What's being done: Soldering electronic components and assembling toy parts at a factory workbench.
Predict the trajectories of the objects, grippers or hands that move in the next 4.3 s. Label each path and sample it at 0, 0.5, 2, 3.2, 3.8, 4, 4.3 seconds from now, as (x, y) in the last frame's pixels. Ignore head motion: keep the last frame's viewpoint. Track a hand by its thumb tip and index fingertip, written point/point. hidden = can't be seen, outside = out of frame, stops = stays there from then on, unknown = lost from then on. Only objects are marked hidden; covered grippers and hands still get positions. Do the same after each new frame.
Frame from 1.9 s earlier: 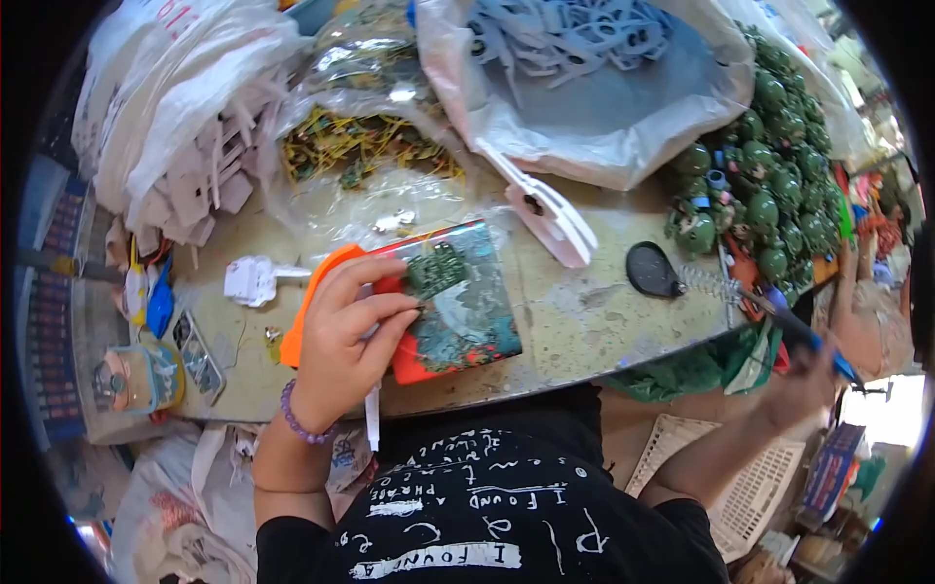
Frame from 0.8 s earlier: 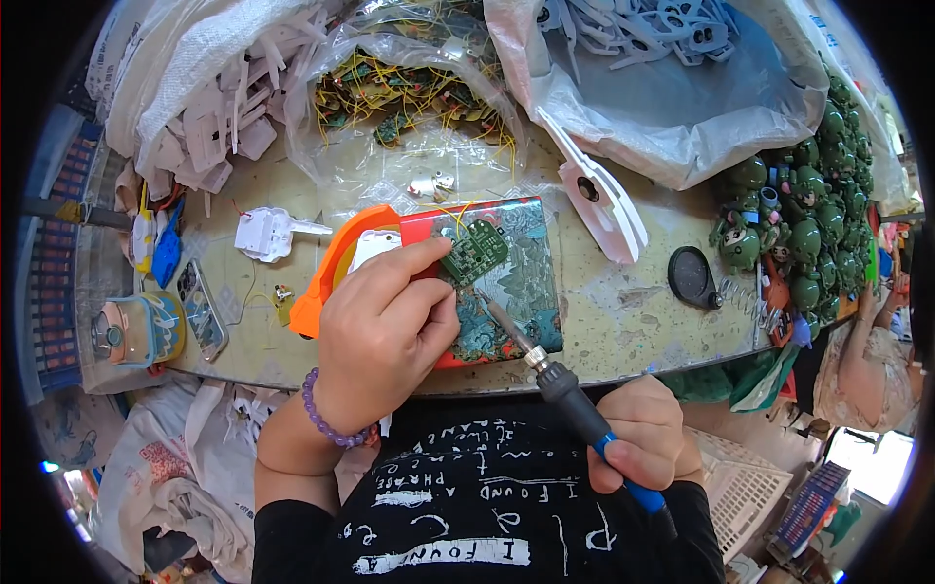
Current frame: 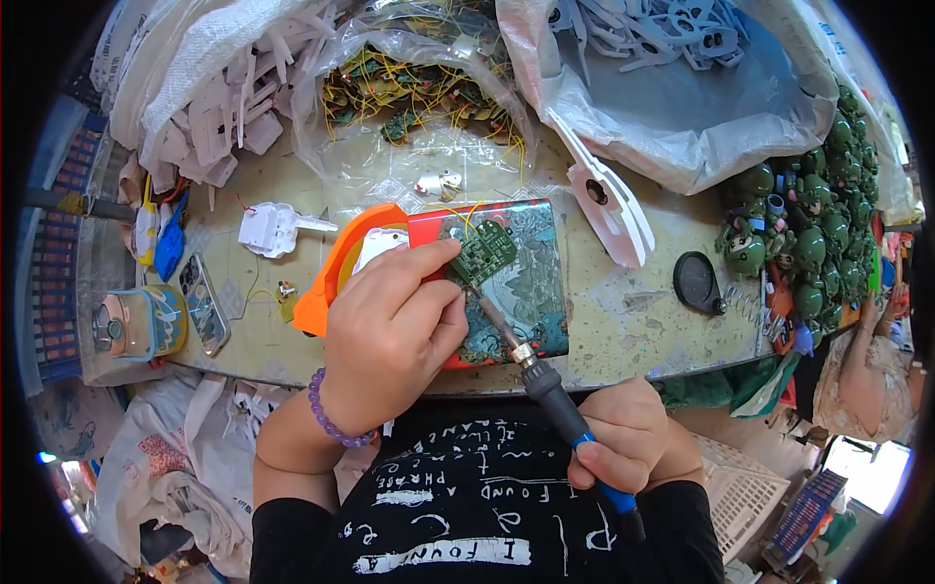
blue and grey soldering iron: (552, 397) (554, 401) (680, 321) (632, 351) (629, 340) (622, 338) (681, 293)
thin piece of solder wire: (253, 286) (253, 286) (242, 297) (463, 293) (467, 288) (457, 287) (246, 298)
left hand: (449, 301)/(449, 290) (447, 297)/(445, 291) (227, 309)/(227, 302) (445, 298)/(444, 289) (445, 293)/(452, 284) (442, 296)/(445, 283) (241, 284)/(235, 280)
right hand: (549, 473)/(577, 453) (552, 478)/(581, 454) (726, 407)/(723, 362) (675, 429)/(694, 378) (689, 421)/(689, 366) (680, 420)/(683, 365) (729, 362)/(729, 324)

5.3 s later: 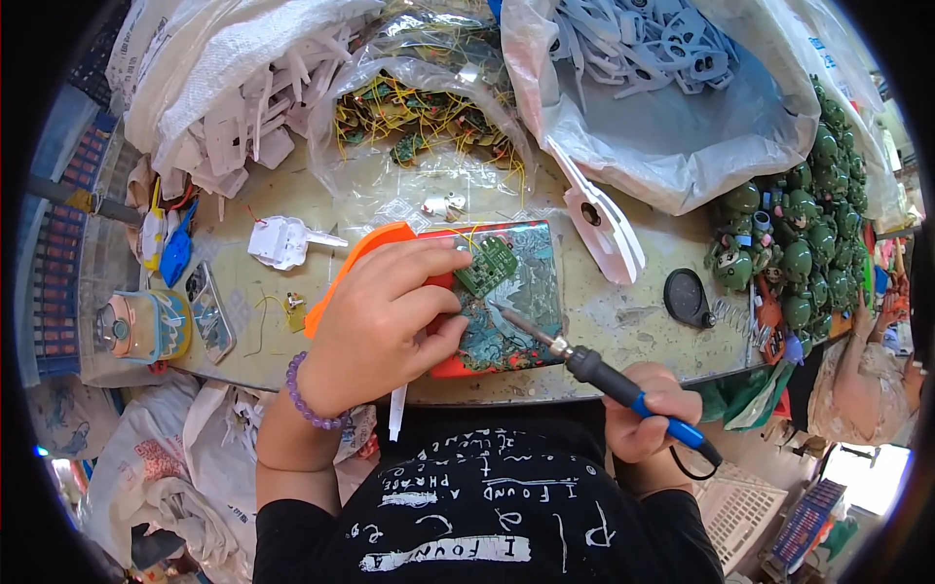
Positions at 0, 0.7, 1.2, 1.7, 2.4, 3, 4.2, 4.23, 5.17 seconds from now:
blue and grey soldering iron: (599, 374) (566, 382) (568, 387) (607, 371) (636, 355) (631, 355) (593, 378) (592, 378) (579, 384)
green circuit board with yellow wires: (486, 266) (482, 270) (481, 270) (481, 268) (490, 262) (465, 295) (453, 298) (453, 298) (466, 291)
left hand: (454, 320)/(452, 308) (445, 310)/(447, 304) (447, 310)/(448, 305) (419, 318)/(429, 305) (450, 316)/(456, 303) (435, 335)/(436, 328) (433, 337)/(429, 330) (433, 337)/(429, 331) (438, 331)/(437, 327)
right hand: (648, 434)/(654, 396) (581, 445)/(611, 422) (575, 451)/(596, 430) (625, 457)/(637, 420) (675, 422)/(677, 385) (677, 428)/(678, 389) (651, 458)/(656, 412) (650, 459)/(655, 413) (615, 454)/(630, 422)

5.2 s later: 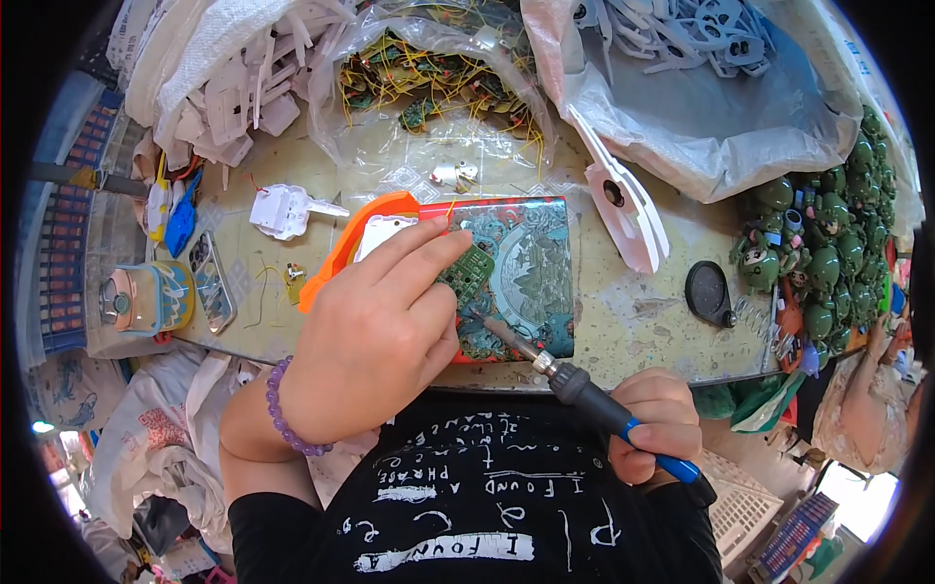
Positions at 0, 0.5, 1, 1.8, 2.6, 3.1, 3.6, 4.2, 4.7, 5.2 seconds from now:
blue and grey soldering iron: (584, 394) (572, 390) (562, 395) (573, 398) (826, 398) (789, 346) (775, 333) stops
green circuit board with yellow wires: (467, 272) (469, 269) (468, 270) (472, 270) (467, 270) (465, 264) (417, 247) (356, 247) (345, 269) (321, 296)
white toy front shell with speaker: (619, 209) (619, 209) (619, 209) (619, 209) (619, 209) (619, 209) (622, 210) (530, 284) (465, 316) (465, 316)
left hand: (437, 313)/(435, 310) (443, 314)/(436, 310) (443, 318)/(434, 313) (444, 316)/(438, 312) (450, 304)/(444, 257) (471, 287)/(454, 231) (417, 277)/(402, 186) (350, 267)/(353, 197) (363, 291)/(335, 229) (369, 269)/(356, 230)
right hand: (618, 463)/(637, 430) (587, 464)/(607, 437) (573, 468)/(594, 447) (575, 463)/(600, 448) (818, 460)/(822, 437) (807, 346)/(802, 341) (638, 264)/(652, 258) (560, 222)/(519, 218) (409, 254)/(395, 224) (368, 262)/(359, 238)

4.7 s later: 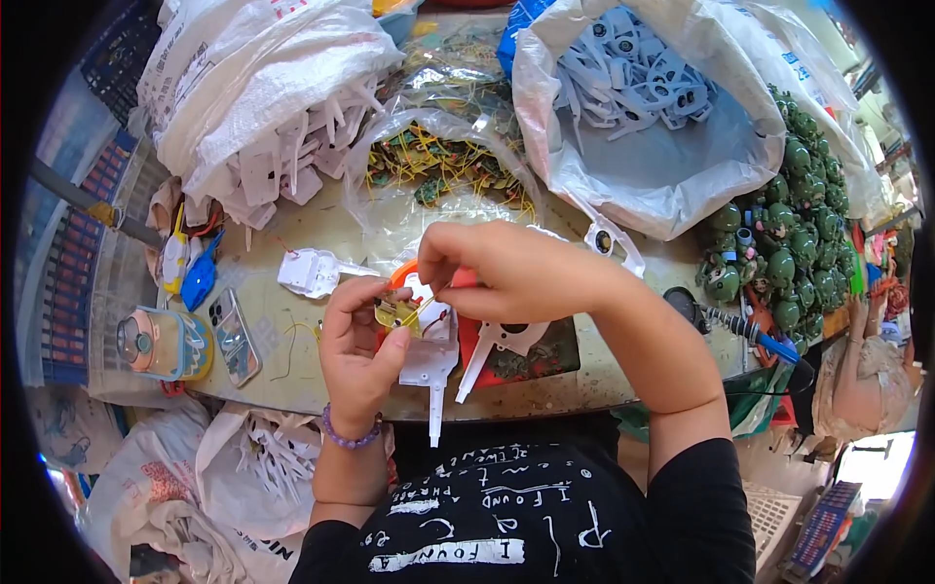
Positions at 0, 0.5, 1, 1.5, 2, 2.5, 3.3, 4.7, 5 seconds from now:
blue and grey soldering iron: (738, 326) (738, 326) (738, 326) (738, 326) (738, 326) (738, 326) (766, 334) (604, 366) (602, 369)
green circuit board with yellow wires: (396, 312) (382, 332) (382, 323) (383, 314) (379, 318) hidden hidden hidden hidden
white toy front shell with speaker: (511, 330) (511, 330) (511, 330) (527, 292) (511, 296) (517, 326) stops
left hand: (406, 333)/(385, 281) (417, 312)/(410, 280) (429, 297)/(429, 275) (408, 296)/(406, 284) (403, 302)/(400, 288) (477, 340)/(479, 328) (454, 340)/(454, 329) (486, 325)/(484, 322) (488, 327)/(486, 324)
right hand: (450, 298)/(438, 276) (426, 301)/(417, 284) (450, 286)/(452, 269) (499, 380)/(520, 342) (545, 350)/(531, 320) (615, 336)/(615, 324) (796, 334)/(789, 333) (601, 433)/(631, 406) (601, 434)/(626, 411)

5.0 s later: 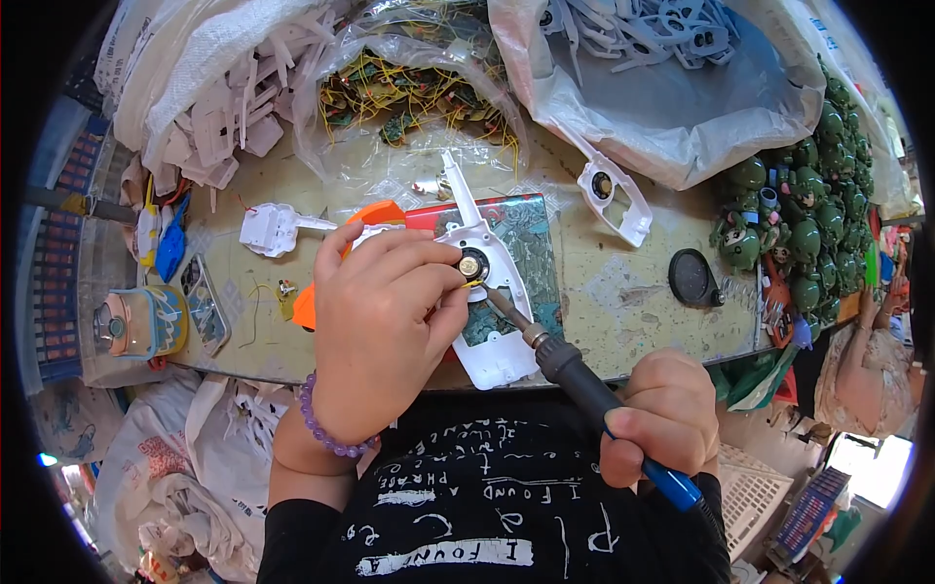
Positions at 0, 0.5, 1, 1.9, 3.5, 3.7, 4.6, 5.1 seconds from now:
blue and grey soldering iron: (576, 375) (600, 385) (645, 341) (609, 356) (823, 357) (819, 363) (762, 317) (762, 317)
white toy front shell with speaker: (484, 292) (484, 292) (484, 292) (484, 292) (484, 292) (484, 292) (479, 289) (415, 270)
left hand: (449, 289)/(446, 286) (450, 289)/(446, 286) (430, 309)/(436, 291) (462, 292)/(454, 291) (455, 289)/(448, 288) (451, 287)/(444, 286) (422, 301)/(405, 290) (368, 353)/(352, 344)
right hand: (579, 437)/(610, 418) (626, 469)/(644, 428) (690, 404)/(693, 375) (661, 430)/(671, 387) (855, 391)/(847, 384) (860, 379)/(852, 378) (430, 183)/(445, 132) (344, 157)/(355, 144)

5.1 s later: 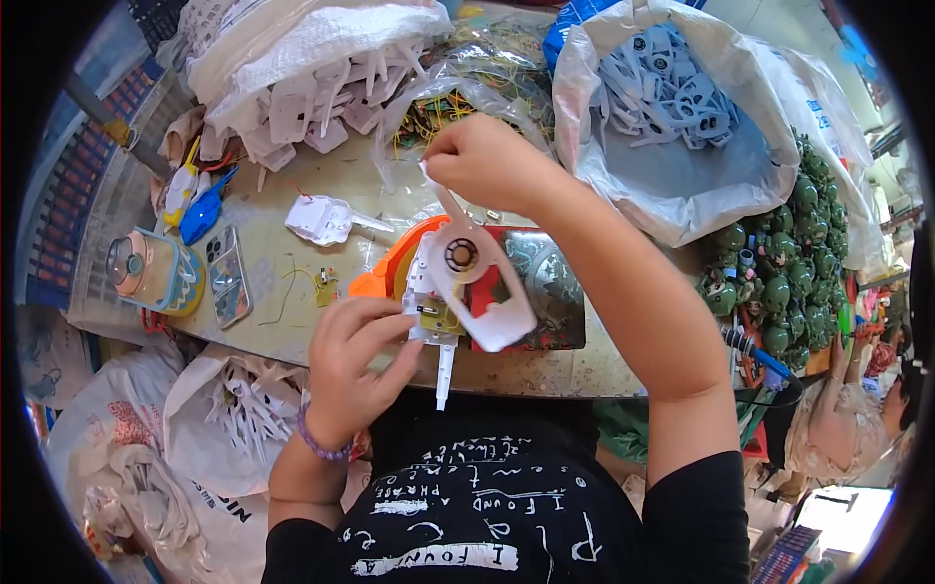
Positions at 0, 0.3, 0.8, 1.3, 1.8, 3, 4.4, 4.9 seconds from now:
white toy back shell with battery box: (432, 299) (432, 299) (434, 272) (451, 297) (337, 316) hidden hidden hidden
white toy front shell with speaker: (473, 274) (479, 273) (395, 266) (440, 298) (352, 325) hidden hidden hidden
white toy back shell with battery box: hidden hidden hidden hidden hidden (321, 109) (438, 285) (438, 285)
green circuit board with yellow wires: hidden hidden hidden hidden hidden hidden (531, 135) (509, 137)
left hand: (413, 342)/(403, 331) (437, 342)/(439, 324) (427, 348)/(427, 328) (437, 373)/(460, 392) (386, 380)/(410, 397) (314, 120)/(323, 137) (419, 232)/(421, 220) (476, 144)/(481, 132)
right hand: (429, 170)/(430, 164) (398, 215)/(425, 187) (417, 368)/(408, 353) (464, 396)/(469, 371) (477, 429)/(476, 397) (603, 297)/(608, 279) (551, 134)/(549, 140) (600, 127)/(580, 132)

